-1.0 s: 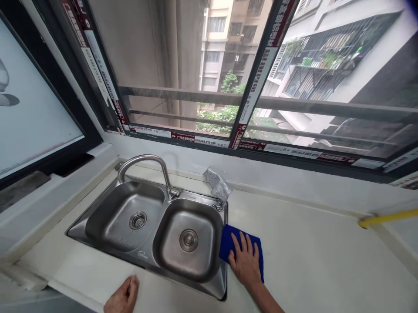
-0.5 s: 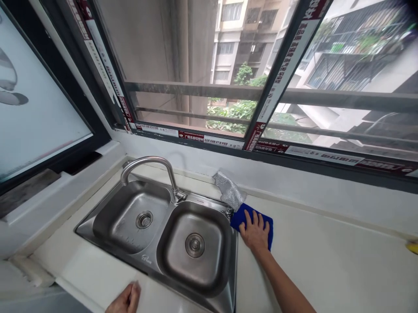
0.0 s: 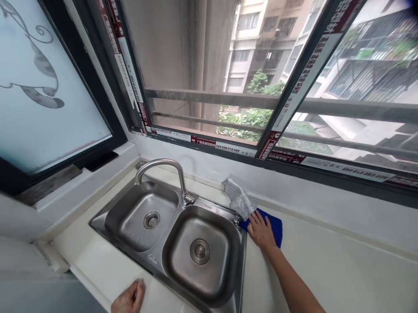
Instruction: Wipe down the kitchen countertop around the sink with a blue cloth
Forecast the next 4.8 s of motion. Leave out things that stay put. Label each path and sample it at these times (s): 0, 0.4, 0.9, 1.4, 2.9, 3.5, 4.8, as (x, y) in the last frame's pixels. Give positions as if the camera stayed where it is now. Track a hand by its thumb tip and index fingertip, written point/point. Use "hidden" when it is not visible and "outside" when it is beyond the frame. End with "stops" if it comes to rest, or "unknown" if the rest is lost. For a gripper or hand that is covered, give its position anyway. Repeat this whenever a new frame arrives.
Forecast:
blue cloth: (264, 227) (259, 244) (256, 273) (259, 237) outside outside (259, 269)
left hand: (139, 286)/(141, 294) (140, 285)/(142, 293) (140, 286)/(142, 295) (139, 286)/(139, 300) (143, 286)/(144, 295) (122, 269)/(126, 277) (123, 270)/(124, 278)
right hand: (251, 225)/(246, 213) (246, 243)/(240, 236) (244, 275)/(236, 266) (247, 234)/(242, 230) outside outside (249, 271)/(241, 260)

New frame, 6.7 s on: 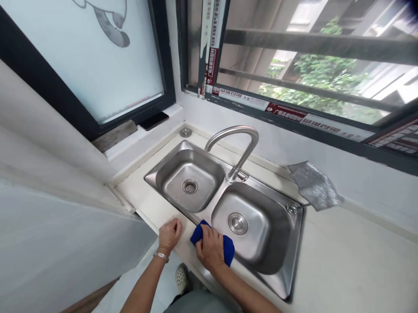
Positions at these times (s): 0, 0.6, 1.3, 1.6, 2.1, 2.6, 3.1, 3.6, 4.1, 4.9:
blue cloth: (213, 243) (203, 234) (279, 298) outside (329, 292) (326, 240) (332, 218) (337, 216) (329, 240) (331, 278)
left hand: (179, 221)/(179, 229) (175, 219)/(180, 224) stops
right hand: (202, 241)/(201, 225) (194, 233)/(194, 218) (267, 294)/(262, 274) outside/(291, 307) (310, 290)/(309, 266) (311, 238)/(310, 221) (315, 214)/(314, 204) (315, 208)/(316, 199) (316, 236)/(312, 221) (310, 264)/(309, 249)

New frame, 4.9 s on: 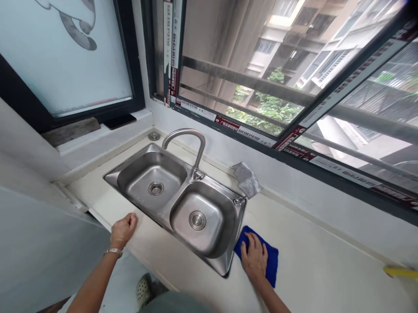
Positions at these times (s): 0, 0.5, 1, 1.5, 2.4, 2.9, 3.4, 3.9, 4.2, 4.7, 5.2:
blue cloth: (257, 254) (259, 222) (257, 212) (257, 215) (257, 209) (256, 219) (247, 257) (248, 283) (251, 256) (258, 223) (258, 213)
right hand: (245, 245)/(245, 234) (247, 216)/(247, 208) (246, 206)/(246, 201) (245, 209)/(245, 201) (245, 205)/(243, 201) (244, 216)/(242, 210) (235, 258)/(229, 249) (238, 285)/(231, 265) (241, 253)/(238, 236) (248, 220)/(248, 209) (249, 207)/(250, 200)

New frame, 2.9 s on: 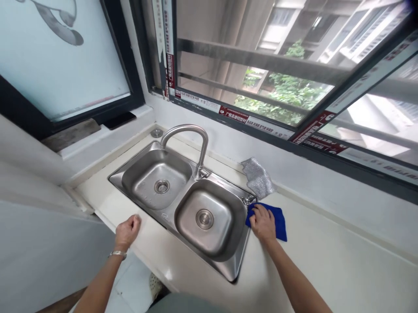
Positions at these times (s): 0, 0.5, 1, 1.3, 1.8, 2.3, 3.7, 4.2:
blue cloth: (268, 220) (258, 262) (258, 292) (262, 261) (270, 225) (270, 213) (248, 304) (218, 293)
right hand: (254, 216)/(251, 210) (244, 262)/(237, 252) (247, 292)/(239, 271) (250, 257)/(247, 239) (259, 220)/(258, 208) (260, 206)/(261, 198) (238, 297)/(236, 283) (207, 290)/(206, 269)

